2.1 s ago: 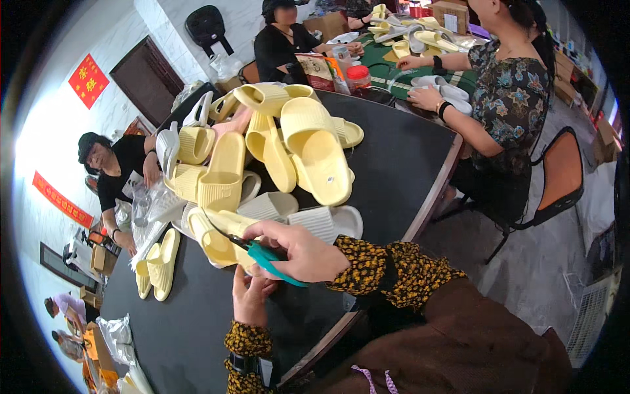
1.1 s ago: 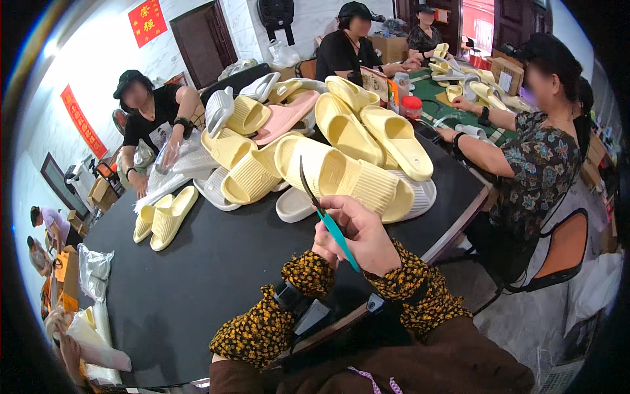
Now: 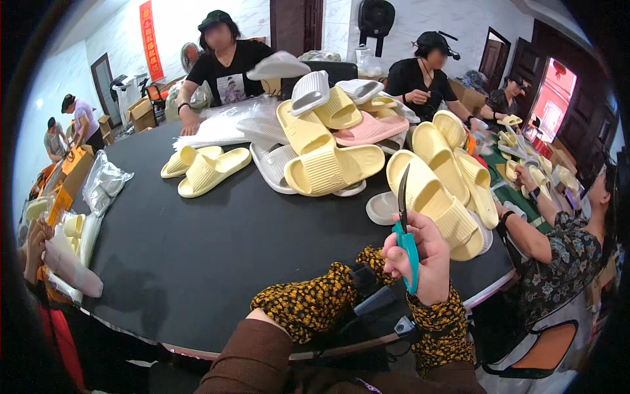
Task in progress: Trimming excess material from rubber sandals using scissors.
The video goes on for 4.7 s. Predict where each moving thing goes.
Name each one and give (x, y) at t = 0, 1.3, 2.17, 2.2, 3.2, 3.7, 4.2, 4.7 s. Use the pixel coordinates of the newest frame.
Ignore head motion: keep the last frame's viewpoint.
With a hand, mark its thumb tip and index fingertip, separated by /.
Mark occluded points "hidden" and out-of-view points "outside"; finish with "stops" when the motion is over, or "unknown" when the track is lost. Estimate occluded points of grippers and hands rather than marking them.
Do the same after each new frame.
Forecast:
teal-handled scissors: (405, 236) (319, 226) stops
yellow ribbed sandal: (214, 171) (214, 171) (214, 171) (214, 171) (217, 165) (224, 184) (260, 250) (261, 262)
yellow ribbed sandal: (185, 162) (185, 162) (185, 162) (185, 162) (185, 162) (185, 162) (185, 162) (215, 215)
left hand: (424, 236)/(427, 236) (228, 217)/(235, 217) (238, 225)/(244, 226) (239, 225)/(244, 226) (189, 170)/(190, 174) (203, 194)/(201, 188) (217, 258)/(225, 250) (213, 227)/(217, 200)
right hand: (388, 247)/(396, 216) (312, 231)/(310, 223) (312, 234)/(311, 227) stops

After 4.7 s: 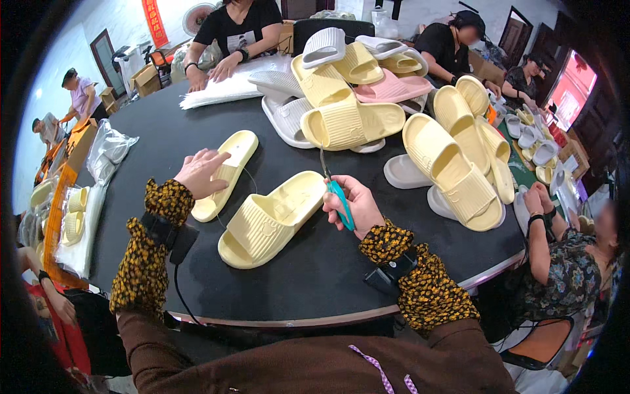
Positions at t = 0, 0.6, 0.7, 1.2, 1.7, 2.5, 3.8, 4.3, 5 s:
teal-handled scissors: (334, 188) (330, 188) (332, 188) (323, 194) (318, 200) (311, 212) (313, 208) (315, 207) (318, 201)
yellow ribbed sandal: (271, 220) (271, 220) (275, 225) (267, 208) (273, 179) (274, 179) (282, 185) (277, 189) (280, 191)
yellow ribbed sandal: (224, 173) (251, 193) (251, 192) (242, 170) (232, 153) (237, 145) (250, 144) (248, 147) (254, 147)
left hand: (222, 186)/(227, 157) (244, 223)/(257, 208) (245, 227)/(253, 210) (243, 182)/(243, 181) (244, 169)/(238, 148) (242, 183)/(228, 151) (255, 188)/(242, 155) (257, 192)/(245, 156) (260, 192)/(250, 157)
right hand: (326, 196)/(326, 185) (322, 196)/(321, 185) (323, 197)/(324, 185) (316, 206)/(316, 188) (311, 215)/(317, 192) (314, 223)/(313, 202) (314, 218)/(314, 198) (314, 215)/(315, 198) (316, 212)/(319, 192)

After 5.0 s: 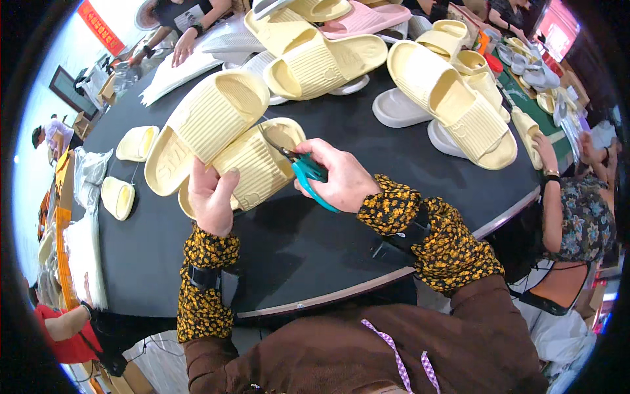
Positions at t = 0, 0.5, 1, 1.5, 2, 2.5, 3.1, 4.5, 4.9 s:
teal-handled scissors: (300, 164) (297, 161) (296, 162) (296, 159) (296, 159) (296, 157) (296, 158) (298, 152) (298, 149)
yellow ribbed sandal: (205, 127) (211, 125) (218, 123) (224, 121) (227, 118) (229, 118) hidden (232, 118) (232, 118)
right hand: (300, 178)/(300, 153) (300, 176)/(302, 150) (299, 177)/(299, 151) (298, 175)/(300, 147) (296, 179)/(297, 145) (297, 178)/(298, 141) (295, 177)/(294, 145) (296, 168)/(297, 138) (295, 170)/(296, 136)

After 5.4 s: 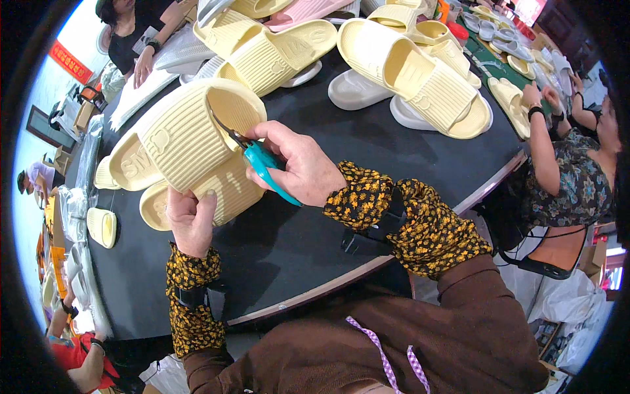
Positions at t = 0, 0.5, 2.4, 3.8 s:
teal-handled scissors: (252, 151) (254, 156) (261, 169) (273, 154)
yellow ribbed sandal: (219, 188) (218, 189) (214, 169) (240, 198)
yellow ribbed sandal: (187, 135) (186, 135) (164, 147) (214, 147)
right hand: (253, 173)/(249, 140) (253, 180)/(248, 144) (263, 182)/(259, 156) (266, 164)/(263, 136)

